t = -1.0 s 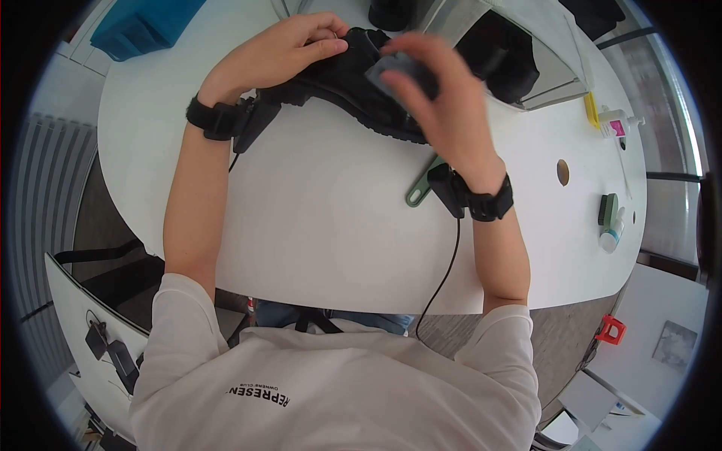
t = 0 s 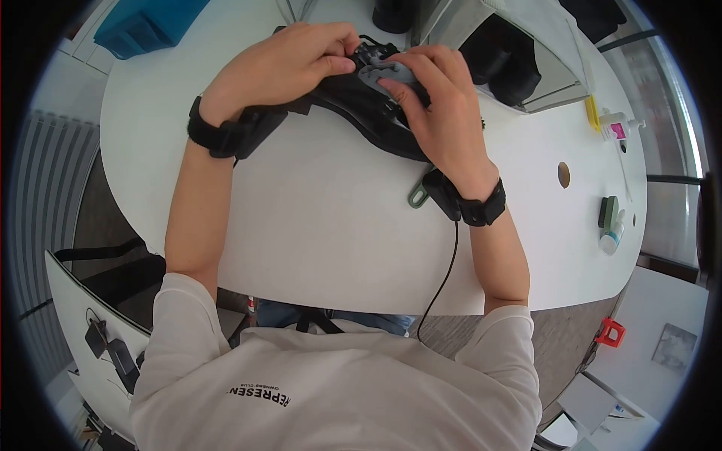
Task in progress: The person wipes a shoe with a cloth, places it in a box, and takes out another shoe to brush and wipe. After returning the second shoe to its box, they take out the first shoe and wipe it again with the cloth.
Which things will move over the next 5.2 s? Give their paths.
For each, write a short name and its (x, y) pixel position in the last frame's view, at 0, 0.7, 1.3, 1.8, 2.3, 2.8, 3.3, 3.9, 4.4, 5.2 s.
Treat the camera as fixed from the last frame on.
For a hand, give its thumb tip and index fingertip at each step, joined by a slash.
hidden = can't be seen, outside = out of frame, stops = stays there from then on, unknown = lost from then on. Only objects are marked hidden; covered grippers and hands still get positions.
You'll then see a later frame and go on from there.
black leather shoe: (352, 99) (342, 80) (334, 79) (342, 76) (348, 78) (345, 99) (352, 96) (346, 101) (349, 112) (344, 122)
gray-blue cloth: (386, 74) (405, 117) (373, 81) (407, 131) (426, 90) (399, 125) (456, 125) (405, 125) (440, 136) (456, 94)
left hand: (350, 60)/(348, 52) (312, 41)/(311, 35) (316, 41)/(315, 33) (316, 38)/(315, 31) (318, 41)/(312, 35) (310, 65)/(321, 41) (312, 56)/(315, 45) (308, 69)/(322, 42) (303, 83)/(310, 68) (264, 127)/(264, 113)
right hand: (394, 84)/(397, 64) (414, 123)/(402, 106) (390, 93)/(382, 72) (419, 131)/(408, 121) (433, 99)/(428, 80) (418, 128)/(401, 110) (460, 131)/(449, 117) (418, 124)/(404, 109) (458, 152)/(445, 141) (460, 81)/(464, 62)

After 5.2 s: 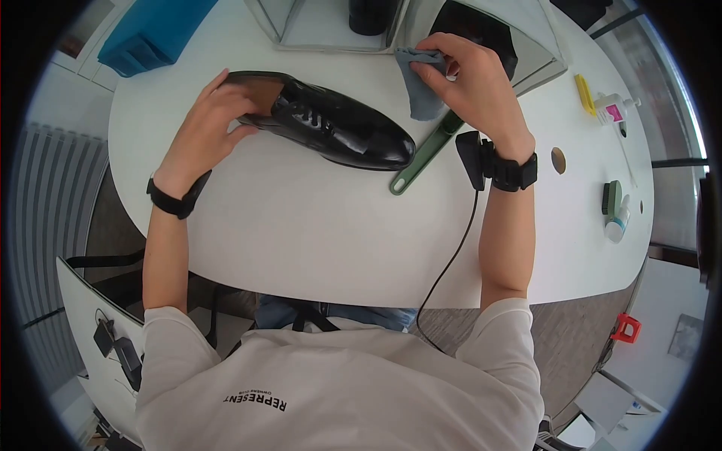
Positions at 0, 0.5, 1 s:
black leather shoe: (322, 121) (277, 131) (270, 104)
gray-blue cloth: (420, 81) (419, 87) (407, 125)
green shoe brush: (431, 145) (431, 145) (439, 163)
left hand: (250, 130)/(248, 117) (249, 231)/(251, 190) (255, 215)/(240, 178)
right hand: (422, 68)/(424, 50) (418, 74)/(419, 59) (404, 112)/(405, 100)

